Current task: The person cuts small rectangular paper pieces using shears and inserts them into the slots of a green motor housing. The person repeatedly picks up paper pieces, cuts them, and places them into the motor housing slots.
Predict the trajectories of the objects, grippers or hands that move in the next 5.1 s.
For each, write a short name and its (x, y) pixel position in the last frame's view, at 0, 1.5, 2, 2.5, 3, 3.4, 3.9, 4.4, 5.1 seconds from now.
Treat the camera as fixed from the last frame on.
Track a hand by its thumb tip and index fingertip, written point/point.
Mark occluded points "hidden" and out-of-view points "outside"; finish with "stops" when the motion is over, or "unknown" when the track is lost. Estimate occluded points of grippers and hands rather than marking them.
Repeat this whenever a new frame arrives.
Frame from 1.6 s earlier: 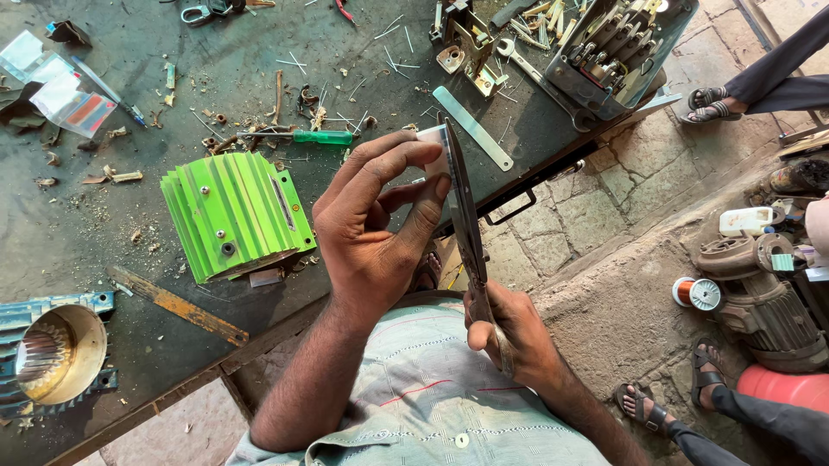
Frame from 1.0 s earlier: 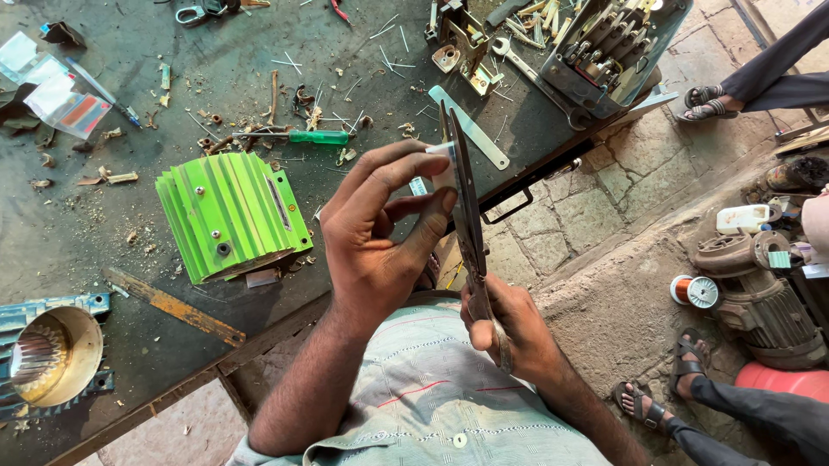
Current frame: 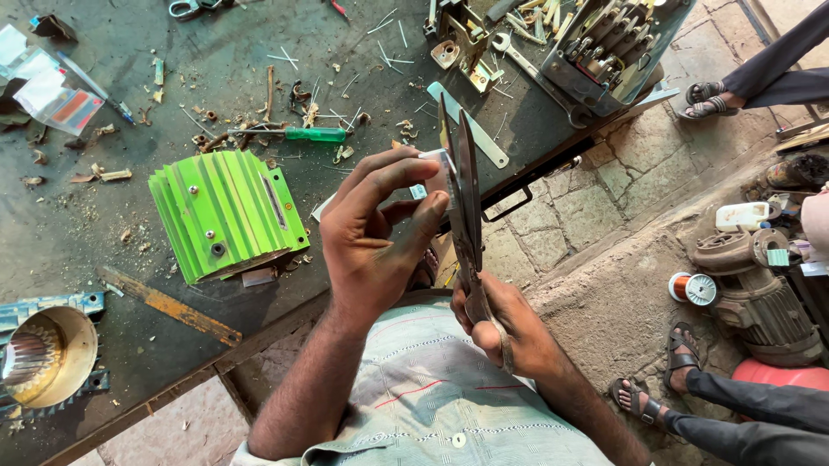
large metal shears: (469, 243) (573, 209) (483, 280) (463, 284) (460, 273) (457, 261) (450, 259) (502, 238) (483, 233)
small printed paper piece: (438, 171) (467, 277) (435, 144) (397, 134) (434, 198) (448, 221) (440, 220) (354, 215) hidden
small printed paper piece: (417, 192) (417, 192) (417, 192) (417, 192) (417, 192) (417, 192) (417, 192) (417, 192) (424, 153)
left hand: (440, 203)/(431, 169) (463, 268)/(477, 248) (429, 146)/(418, 101) (384, 124)/(377, 84) (430, 187)/(417, 158) (435, 208)/(429, 186) (428, 204)/(424, 187) (347, 204)/(342, 187) (428, 165)/(426, 145)
right hand: (485, 341)/(463, 309) (503, 288)/(526, 290) (529, 385)/(479, 342) (522, 383)/(477, 351) (492, 379)/(461, 335) (454, 343)/(459, 322) (449, 336)/(461, 327) (501, 290)/(490, 305) (519, 340)/(487, 329)

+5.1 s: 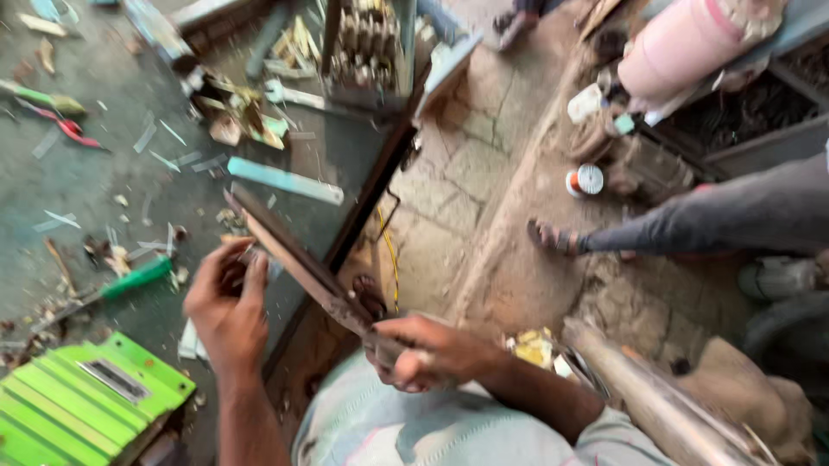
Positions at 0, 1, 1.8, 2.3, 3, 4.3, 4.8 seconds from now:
large metal shears: (330, 295) (345, 323) (325, 334) (336, 331) (336, 334) (328, 328) (333, 328)
small printed paper piece: (253, 252) (203, 266) (218, 266) (223, 272) (221, 277) (245, 283) (248, 286)
left hand: (260, 261)/(247, 246) (209, 281)/(186, 278) (197, 306)/(164, 289) (202, 311)/(167, 294) (204, 317)/(167, 300) (230, 318)/(199, 299) (237, 322)/(205, 301)
right hand: (404, 370)/(392, 368) (394, 403)/(384, 375) (380, 408)/(377, 385) (363, 406)/(375, 383) (377, 402)/(386, 378) (368, 405)/(380, 378) (369, 398)/(382, 380)

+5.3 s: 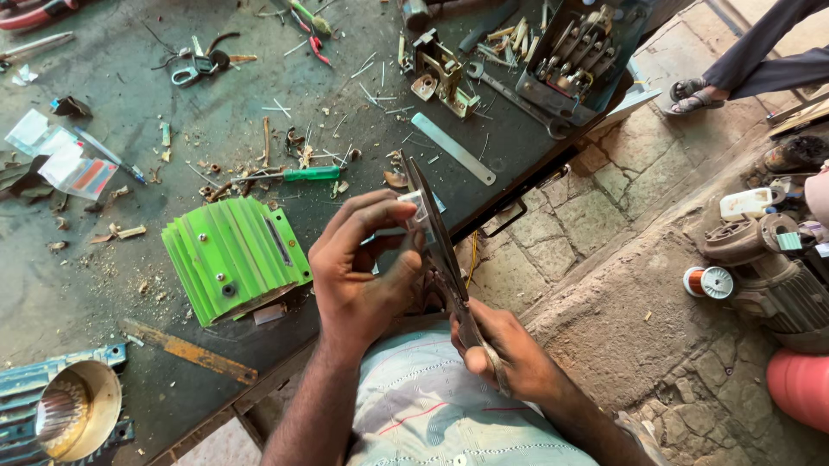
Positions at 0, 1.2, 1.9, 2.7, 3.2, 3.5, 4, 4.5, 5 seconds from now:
large metal shears: (449, 278) (558, 235) (549, 247) (465, 312) (449, 301) (443, 289) stops
small printed paper piece: (417, 217) (465, 291) (449, 262) (385, 202) (399, 226) (410, 240) (409, 246) (406, 249) (415, 262)
left hand: (416, 249)/(404, 208) (460, 296)/(464, 277) (439, 234)/(445, 225) (380, 188)/(372, 166) (390, 214)/(376, 186) (399, 230)/(388, 212) (396, 233)/(385, 218) (394, 240)/(384, 226) (405, 250)/(399, 236)
right hand: (458, 353)/(461, 338) (481, 331)/(507, 300) (526, 353)/(501, 307) (509, 396)/(483, 380) (472, 385)/(463, 366) (455, 374)/(462, 358) (450, 375)/(462, 356) (465, 382)/(450, 350) (460, 379)/(453, 346)

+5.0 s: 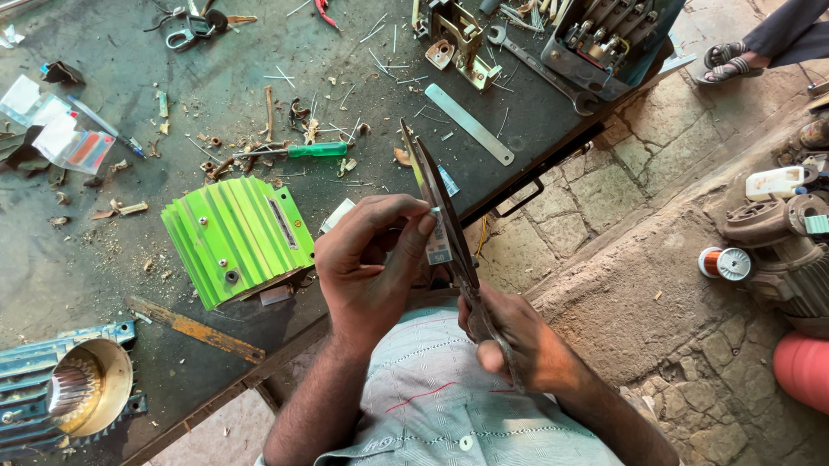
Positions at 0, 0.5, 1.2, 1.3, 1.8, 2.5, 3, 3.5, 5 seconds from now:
large metal shears: (461, 265) (477, 252) (476, 300) (473, 299) (453, 273) (459, 263) (521, 231) (522, 233) (474, 264)
small printed paper piece: (437, 237) (417, 227) (361, 201) (370, 205) (413, 235) (398, 234) hidden hidden hidden
small printed paper piece: (448, 181) (448, 181) (448, 181) (448, 181) (448, 181) (448, 181) (448, 181) (450, 187) (345, 119)
left hand: (425, 224)/(420, 208) (406, 217)/(399, 203) (350, 184)/(340, 181) (357, 187)/(347, 183) (398, 215)/(388, 203) (383, 217)/(374, 204) (392, 201)/(376, 182) (450, 192)/(434, 171) (346, 152)/(327, 130)
right hand: (480, 361)/(468, 322) (490, 295)/(472, 316) (508, 336)/(493, 353) (508, 368)/(481, 350) (488, 373)/(469, 338) (474, 319)/(479, 322) (544, 314)/(510, 302) (526, 286)/(514, 298) (513, 353)/(485, 327)

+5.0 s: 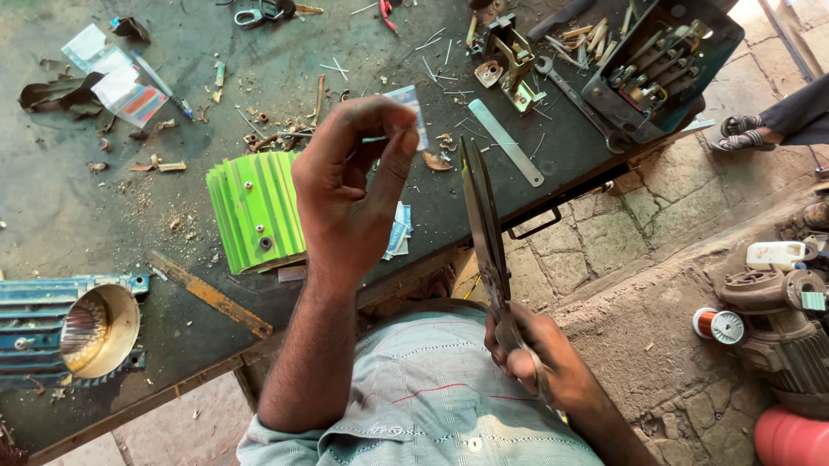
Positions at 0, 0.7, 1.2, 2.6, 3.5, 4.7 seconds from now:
large metal shears: (495, 274) (478, 272) (479, 268) (482, 264) (488, 262) (478, 263)
small printed paper piece: (409, 116) (402, 127) (405, 129) (432, 142) (452, 161) (443, 188)
left hand: (411, 143)/(399, 120) (419, 154)/(405, 128) (419, 156)/(406, 139) (438, 179)/(425, 148) (452, 192)/(443, 161) (434, 169)/(435, 161)
right hand: (525, 361)/(493, 340) (501, 365)/(490, 342) (492, 360)/(495, 339) (480, 355)/(493, 331) (489, 355)/(495, 330) (493, 364)/(488, 335)

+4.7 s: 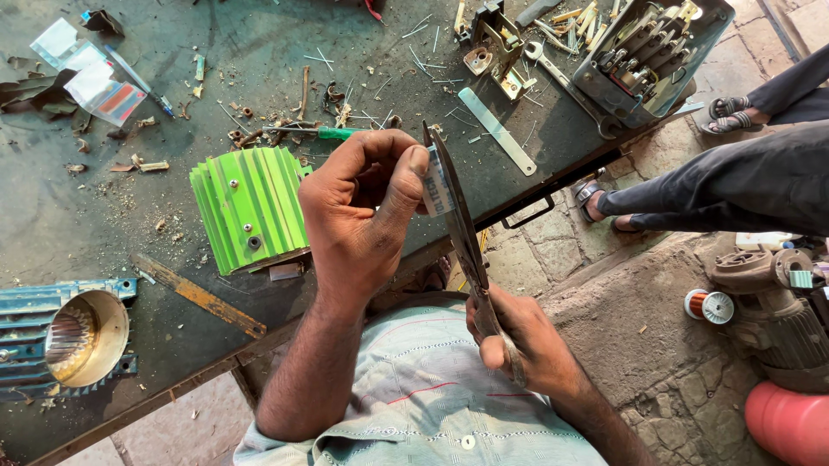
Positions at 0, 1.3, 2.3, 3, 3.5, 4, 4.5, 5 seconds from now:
large metal shears: (471, 256) (495, 260) (444, 180) stops
small printed paper piece: (437, 181) (421, 179) (387, 272) (340, 327) (297, 357) (328, 372) (331, 362) (385, 341)
left hand: (419, 160)/(419, 151) (408, 161)/(409, 154) (380, 279)/(370, 257) (325, 340)/(325, 334) (287, 360)/(293, 355) (301, 368)/(309, 355) (314, 357)/(317, 348) (280, 273)/(222, 185)
right hand: (489, 356)/(480, 325) (491, 305)/(487, 309) (409, 273)/(393, 257) (357, 327)/(346, 310) (303, 372)/(296, 345) (312, 377)/(313, 356) (321, 371)/(325, 343) (381, 351)/(383, 323)

